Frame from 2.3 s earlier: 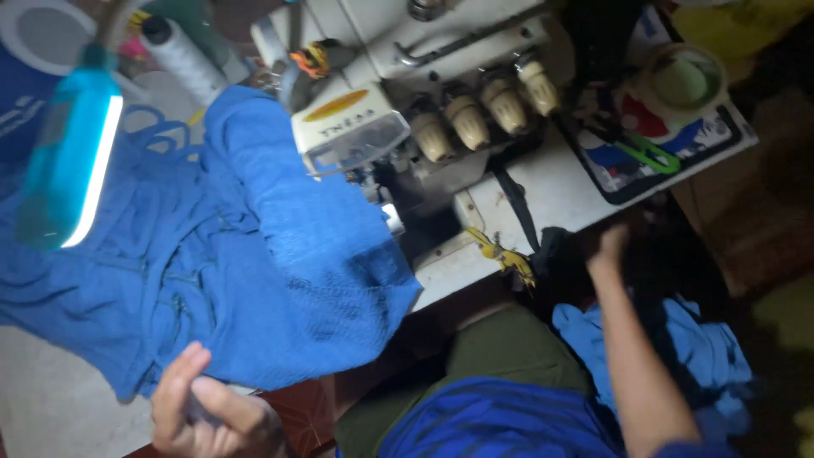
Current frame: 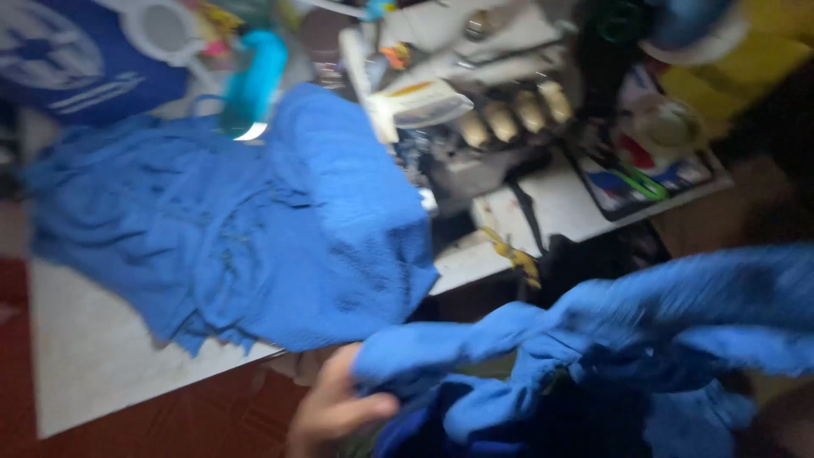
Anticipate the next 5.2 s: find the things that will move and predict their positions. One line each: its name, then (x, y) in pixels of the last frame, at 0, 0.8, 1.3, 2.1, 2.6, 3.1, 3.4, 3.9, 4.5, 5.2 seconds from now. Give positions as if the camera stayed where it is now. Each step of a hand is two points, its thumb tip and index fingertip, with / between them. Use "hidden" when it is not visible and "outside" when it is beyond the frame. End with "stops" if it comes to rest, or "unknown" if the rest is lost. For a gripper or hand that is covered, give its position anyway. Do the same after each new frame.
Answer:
blue gathered ruffle strip: (560, 333) (341, 220) (351, 211) (348, 220) (351, 198) (368, 197) (360, 192) (360, 183) (359, 188) (365, 197)
left hand: (393, 405)/(416, 359) (213, 91)/(221, 91) (235, 107)/(214, 39) unknown
right hand: (768, 358)/(746, 343) (483, 275)/(459, 260) (468, 222)/(466, 222) (433, 304)/(422, 302) (433, 265)/(437, 251) (433, 254)/(427, 246) (430, 252)/(434, 263) (441, 251)/(457, 272) (450, 243)/(462, 263) (456, 244)/(470, 266)

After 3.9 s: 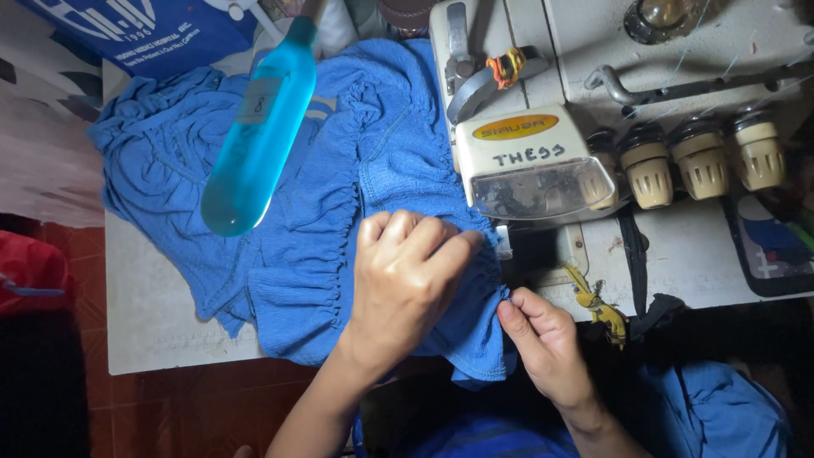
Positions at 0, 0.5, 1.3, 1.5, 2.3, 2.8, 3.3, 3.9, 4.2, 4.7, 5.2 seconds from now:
blue fabric garment panel: (413, 304) (413, 304) (413, 304) (413, 304) (384, 318) (439, 319) (403, 303) (397, 301) (382, 283) (370, 241) (374, 242)
blue gathered ruffle strip: (413, 210) (413, 210) (420, 210) (427, 226) (384, 256) (413, 247) (447, 278) (455, 284) (459, 287) (459, 286) (449, 253)
left hand: (471, 237)/(471, 241) (449, 283)/(484, 237) (444, 273)/(466, 245) (438, 378)/(417, 336) (307, 256)/(340, 222) (379, 214)/(401, 191) outside outside/(492, 439) (434, 364)/(469, 338) (420, 299)/(413, 279) (491, 329)/(500, 307)
right hand: (502, 305)/(516, 337) (516, 300)/(526, 331) (524, 298)/(535, 330) (515, 316)/(502, 316) (393, 330)/(413, 301) (467, 438)/(447, 395) (511, 351)/(482, 333) (502, 404)/(502, 377) (519, 409)/(472, 364) (530, 378)/(497, 361) (504, 335)/(502, 337)

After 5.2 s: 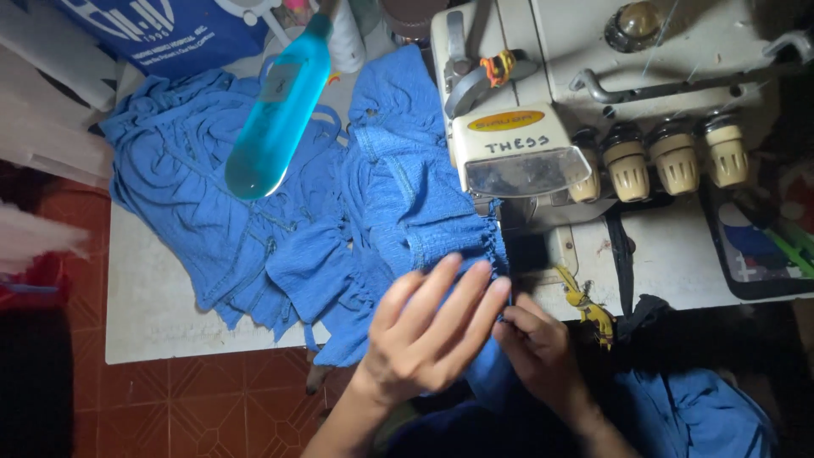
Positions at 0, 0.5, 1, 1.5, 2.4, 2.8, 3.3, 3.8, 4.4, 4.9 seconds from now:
blue fabric garment panel: (375, 229) (377, 230) (366, 228) (378, 221) (374, 236) (396, 305) (394, 314) (403, 289) (378, 245) (383, 249)
blue gathered ruffle strip: (445, 242) (442, 246) (436, 241) (448, 248) (436, 238) (444, 248) (441, 250) (443, 229) (434, 224) (442, 244)
left hand: (482, 301)/(491, 281) (479, 243)/(481, 247) (465, 254)/(480, 228) (436, 258)/(457, 232) (462, 251)/(475, 232) (441, 238)/(462, 222) (411, 231)/(402, 222) (469, 224)/(480, 227) (475, 253)/(492, 210) (438, 321)/(410, 285)
right hand: (496, 326)/(494, 328) (519, 343)/(533, 371) (503, 329)/(467, 311) (497, 341)/(469, 326) (510, 338)/(467, 335) (502, 323)/(475, 303) (496, 317)/(509, 342) (504, 319)/(507, 349) (507, 311)/(482, 328) (484, 373)/(438, 359)

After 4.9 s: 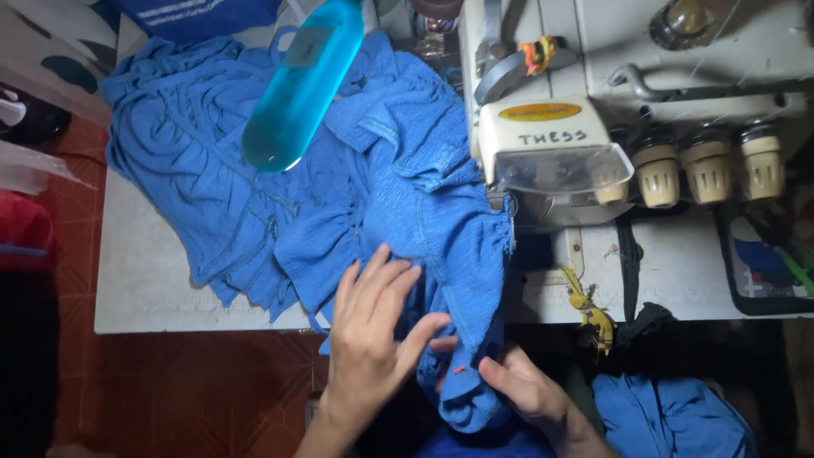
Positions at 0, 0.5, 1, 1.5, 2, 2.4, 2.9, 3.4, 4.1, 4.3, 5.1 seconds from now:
blue fabric garment panel: (397, 235) (356, 275) (361, 275) (359, 264) (359, 264) (379, 253) (375, 239) (378, 250) (358, 234) (355, 227) (380, 204)
blue gathered ruffle strip: (455, 235) (452, 244) (461, 249) (429, 275) (454, 266) (453, 255) (469, 260) (467, 255) (457, 243) (465, 249) (459, 250)
left hand: (447, 314)/(420, 275) (385, 358)/(345, 328) (499, 377)/(455, 327) (385, 286)/(390, 279) (422, 286)/(419, 290) (444, 290)/(437, 273) (461, 289)/(461, 270) (497, 242)/(499, 246) (482, 238)/(487, 221) (458, 228)/(471, 217) (409, 223)/(422, 215)
right hand: (489, 370)/(440, 352) (489, 361)/(453, 347) (504, 388)/(510, 398) (519, 370)/(523, 340) (501, 338)/(468, 342) (487, 338)/(475, 335) (529, 349)/(501, 347) (524, 354)/(497, 363) (512, 324)/(483, 329) (514, 314)/(485, 313) (505, 311)/(505, 334)

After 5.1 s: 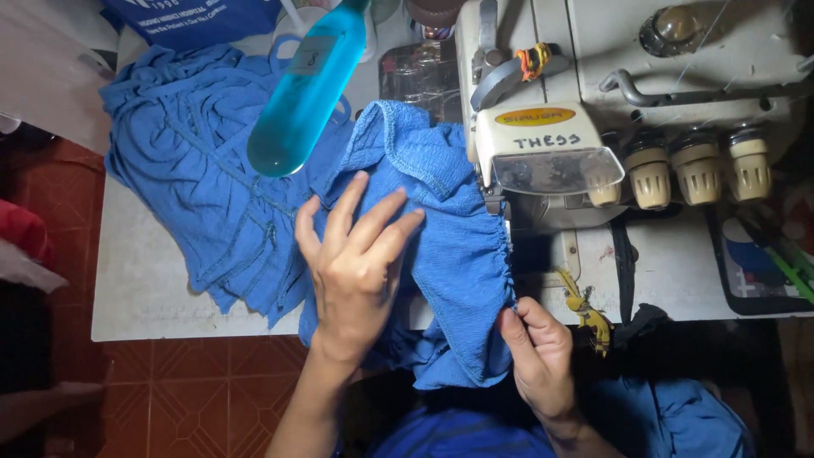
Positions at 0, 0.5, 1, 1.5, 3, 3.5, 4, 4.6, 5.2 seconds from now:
blue fabric garment panel: (382, 210) (359, 217) (375, 190) (388, 251) (364, 305) (364, 305) (364, 305) (364, 305) (371, 258)
blue gathered ruffle strip: (458, 254) (447, 229) (459, 236) (452, 246) (457, 295) (451, 317) (421, 330) (395, 331) (391, 343)
left hand: (410, 228)/(422, 220) (482, 242)/(491, 236) (462, 233)/(474, 220) (402, 289)/(374, 204) (418, 401)/(462, 359) (402, 391)/(401, 404) (334, 367)/(416, 351) (242, 394)/(263, 376) (314, 383)/(332, 362)
right hand: (504, 314)/(504, 337) (506, 318)/(494, 336) (506, 284)/(505, 311) (458, 378)/(424, 365) (493, 413)/(473, 377) (483, 381)/(471, 328) (455, 405)/(441, 317) (503, 356)/(501, 352) (429, 368)/(456, 355)

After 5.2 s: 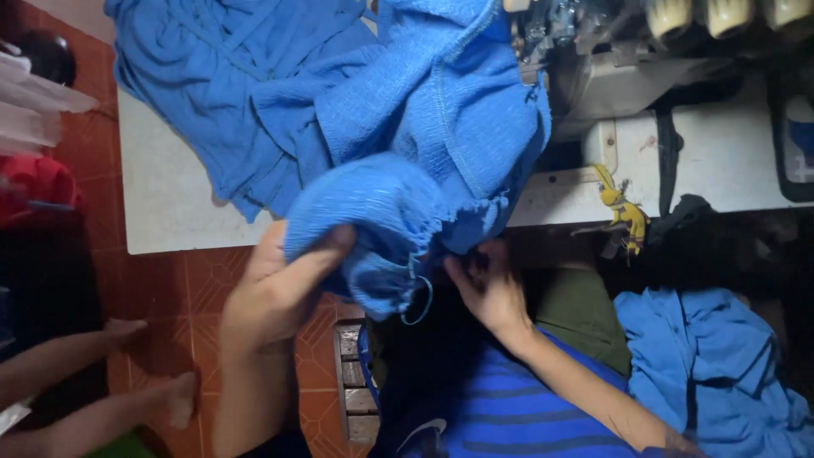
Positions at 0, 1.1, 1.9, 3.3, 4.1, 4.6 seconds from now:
blue fabric garment panel: (394, 134) (437, 212) (410, 170) (405, 106) (402, 103) hidden
blue gathered ruffle strip: (420, 204) (492, 237) (487, 200) (485, 195) (482, 177) hidden
left hand: (344, 241)/(361, 224) (491, 332)/(470, 350) (469, 207)/(409, 154) (471, 197)/(460, 188) (486, 182)/(497, 155) (530, 125)/(489, 107)
right hand: (453, 266)/(481, 255) (540, 358)/(526, 332) (524, 367)/(518, 371) (511, 346)/(505, 349) (523, 351)/(514, 356) unknown

